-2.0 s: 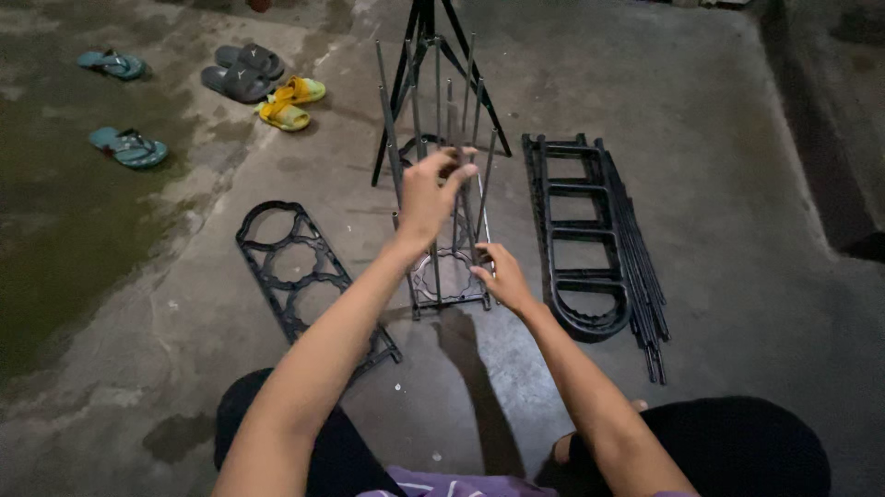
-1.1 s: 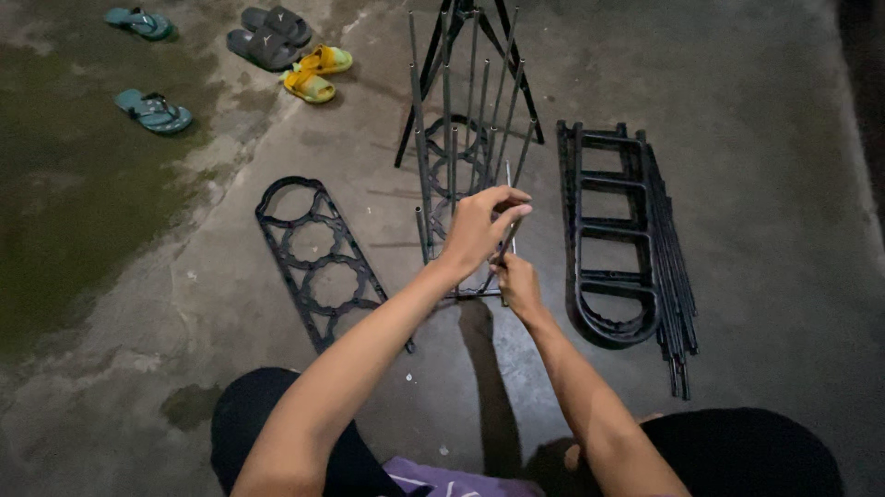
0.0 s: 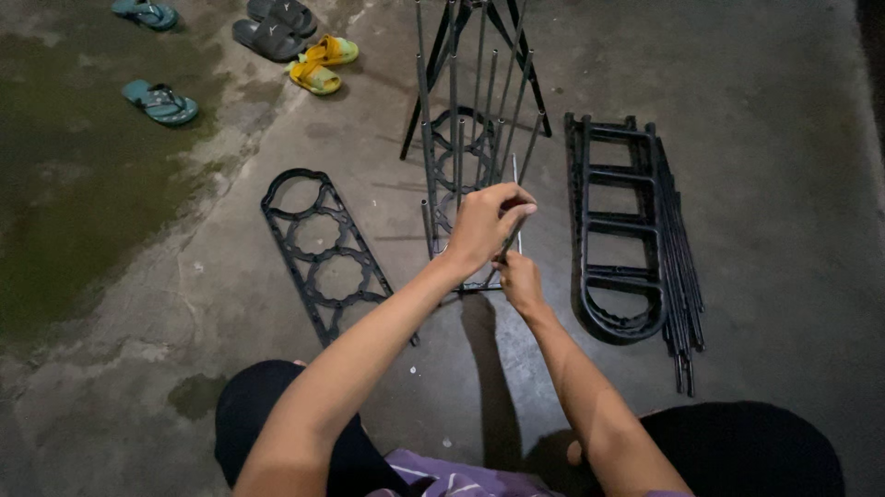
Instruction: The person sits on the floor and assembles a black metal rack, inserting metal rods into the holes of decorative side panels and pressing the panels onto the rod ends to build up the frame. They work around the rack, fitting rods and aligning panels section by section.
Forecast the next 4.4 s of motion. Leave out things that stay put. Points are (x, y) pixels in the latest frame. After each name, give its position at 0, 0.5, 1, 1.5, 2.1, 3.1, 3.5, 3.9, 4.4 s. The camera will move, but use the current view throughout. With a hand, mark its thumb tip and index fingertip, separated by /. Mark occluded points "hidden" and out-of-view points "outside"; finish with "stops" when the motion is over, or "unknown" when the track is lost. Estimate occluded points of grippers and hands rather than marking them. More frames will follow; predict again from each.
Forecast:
left hand: (532, 209)/(530, 202) (532, 208)/(529, 200) (531, 210)/(530, 203) (522, 208)/(518, 203) (510, 201)/(506, 198) (511, 206)/(502, 200) (512, 209)/(500, 204) (519, 215)/(524, 193) (520, 286)/(526, 274)
right hand: (503, 263)/(497, 258) (505, 267)/(495, 257) (503, 266)/(496, 257) (500, 263)/(496, 258) (483, 257)/(498, 241) (504, 223)/(509, 235) (504, 220)/(501, 224) (526, 223)/(513, 218) (526, 258)/(521, 249)

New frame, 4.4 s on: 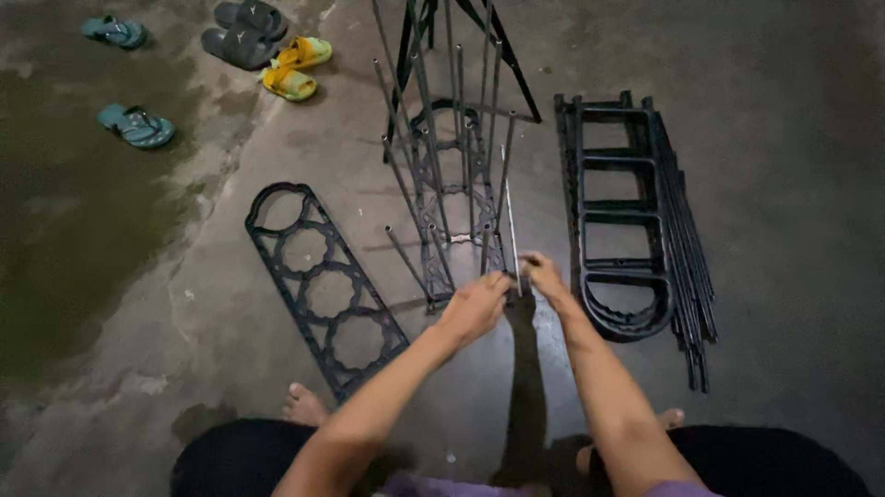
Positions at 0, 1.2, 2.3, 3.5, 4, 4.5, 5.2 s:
thin metal rod: (512, 221) (503, 215) (455, 315) (456, 372) (461, 372) (464, 378) (460, 369)
left hand: (505, 299)/(511, 285) (491, 308)/(493, 300) (495, 182)/(491, 148) (521, 241)/(522, 214) (522, 233)/(526, 208) (525, 228)/(530, 210) (528, 228)/(534, 210)
right hand: (517, 260)/(512, 251) (500, 275)/(499, 269) (516, 279)/(505, 269) (509, 253)/(513, 248) stops

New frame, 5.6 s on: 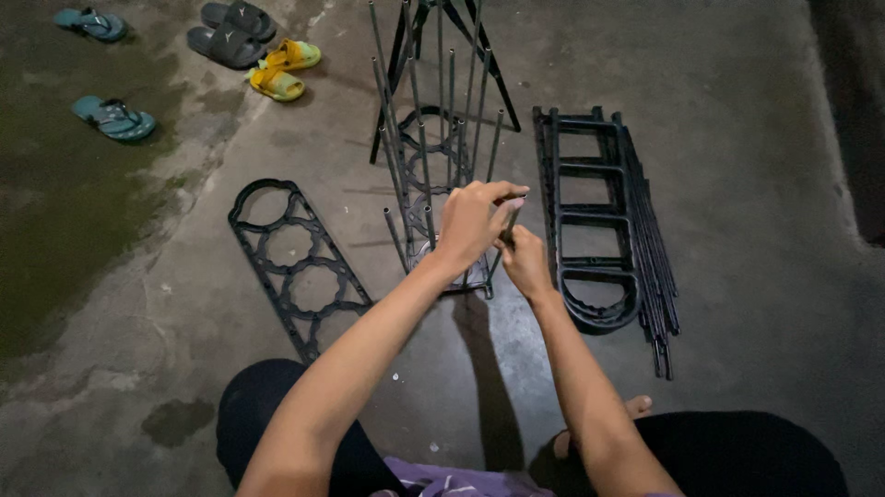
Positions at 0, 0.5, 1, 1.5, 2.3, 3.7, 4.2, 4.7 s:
left hand: (520, 205)/(524, 191) (522, 206)/(523, 194) (520, 205)/(519, 198) (511, 201)/(504, 199) (493, 189)/(496, 153) (405, 154)/(404, 137) (402, 171)/(402, 155) (428, 181)/(427, 168)
right hand: (501, 239)/(498, 235) (498, 240)/(501, 235) (497, 244)/(503, 240) (495, 243)/(492, 238) (521, 200)/(512, 190) (510, 185)/(513, 211) (536, 185)/(512, 191) (523, 187)/(507, 200)

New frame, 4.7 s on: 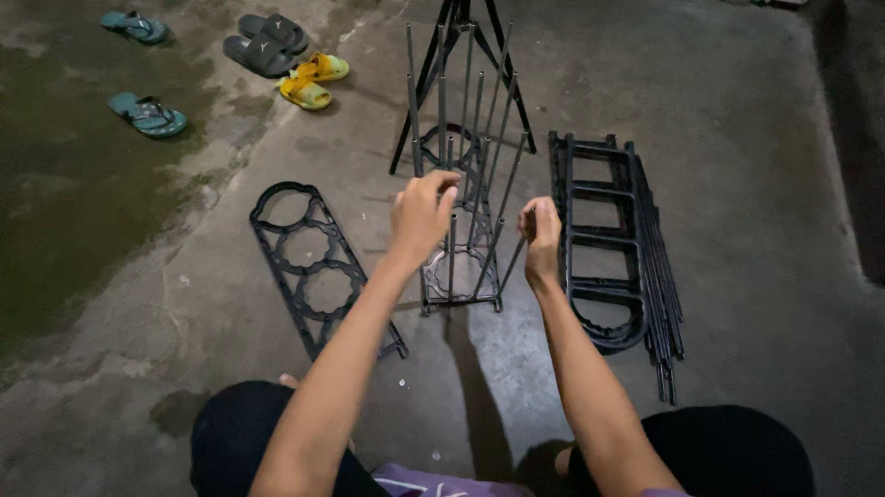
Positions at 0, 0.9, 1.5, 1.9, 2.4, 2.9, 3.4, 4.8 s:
black side panel with upright rods: (456, 217) (461, 210) (451, 224) (452, 225) (471, 233) (469, 232) (457, 220) (458, 251)
thin metal rod: (517, 253) (516, 256) (514, 257) (520, 257) (556, 260) (549, 257) stops
left hand: (456, 189)/(456, 177) (509, 215)/(504, 213) (418, 173)/(415, 166) (442, 206)/(440, 213) (489, 223)/(488, 230) (414, 197)/(421, 193) (381, 239)/(387, 234) (403, 266)/(405, 262)
right hand: (543, 201)/(527, 213) (533, 205)/(529, 230) (509, 215)/(519, 210) (531, 226)/(532, 224) (568, 227)/(569, 216) (541, 201)/(542, 179) (403, 278)/(400, 254) (470, 318)/(465, 307)

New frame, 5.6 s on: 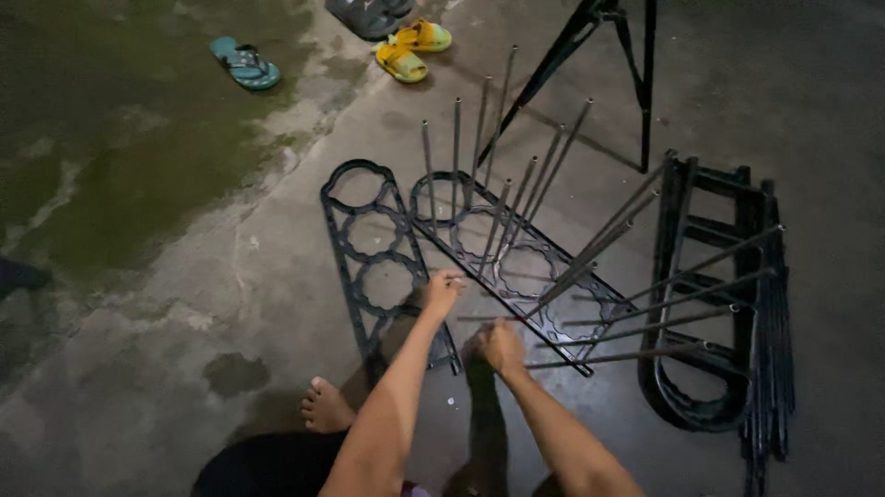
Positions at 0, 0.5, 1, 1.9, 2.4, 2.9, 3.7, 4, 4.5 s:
black side panel with upright rods: (514, 265) (514, 265) (514, 265) (518, 274) (506, 288) (503, 311) stops
black side panel with ring cutouts: (383, 262) (387, 256) (383, 224) (664, 88) (680, 100) (619, 82) (491, 151) (495, 153) (563, 212)
left hand: (461, 276)/(463, 271) (448, 263)/(451, 257) (432, 179)/(435, 172) (498, 246)/(491, 224) (489, 271)/(492, 267) (467, 260)/(463, 247) (337, 164)/(360, 166) (354, 187)/(373, 185) (408, 225)/(424, 227)
right hand: (480, 334)/(493, 325) (460, 320)/(468, 310) (474, 252)/(482, 250) (730, 236)/(721, 229) (758, 238)/(749, 228) (784, 221)/(771, 197) (678, 359)/(667, 322) (700, 321)/(712, 291) (522, 330)/(518, 275)

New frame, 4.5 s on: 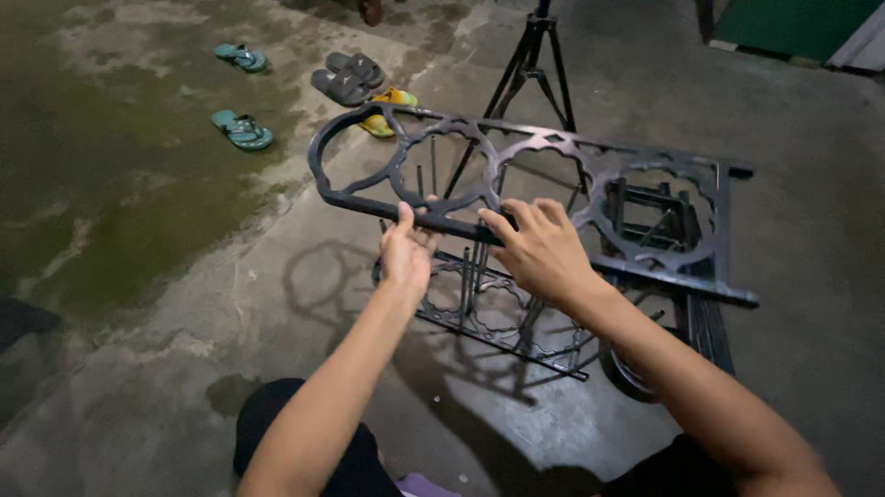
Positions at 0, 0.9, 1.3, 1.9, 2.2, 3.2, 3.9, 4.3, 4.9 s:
black side panel with ring cutouts: (519, 191) (533, 208) (536, 208) (534, 208) (536, 207) (530, 202) (540, 205) (531, 206) (527, 204)
left hand: (402, 206)/(414, 209) (356, 194)/(362, 201) (370, 199)/(367, 206) (379, 207)/(373, 213) (388, 211)/(378, 208) (398, 219)/(400, 206) (396, 210)/(398, 202) (395, 212)/(396, 203) (396, 218)/(395, 207)
right hand: (494, 256)/(486, 211) (509, 254)/(499, 229) (516, 260)/(506, 235) (497, 247)/(501, 213) (453, 243)/(445, 207) (453, 236)/(438, 210) (454, 227)/(442, 204) (455, 234)/(442, 208) (455, 235)/(440, 213)

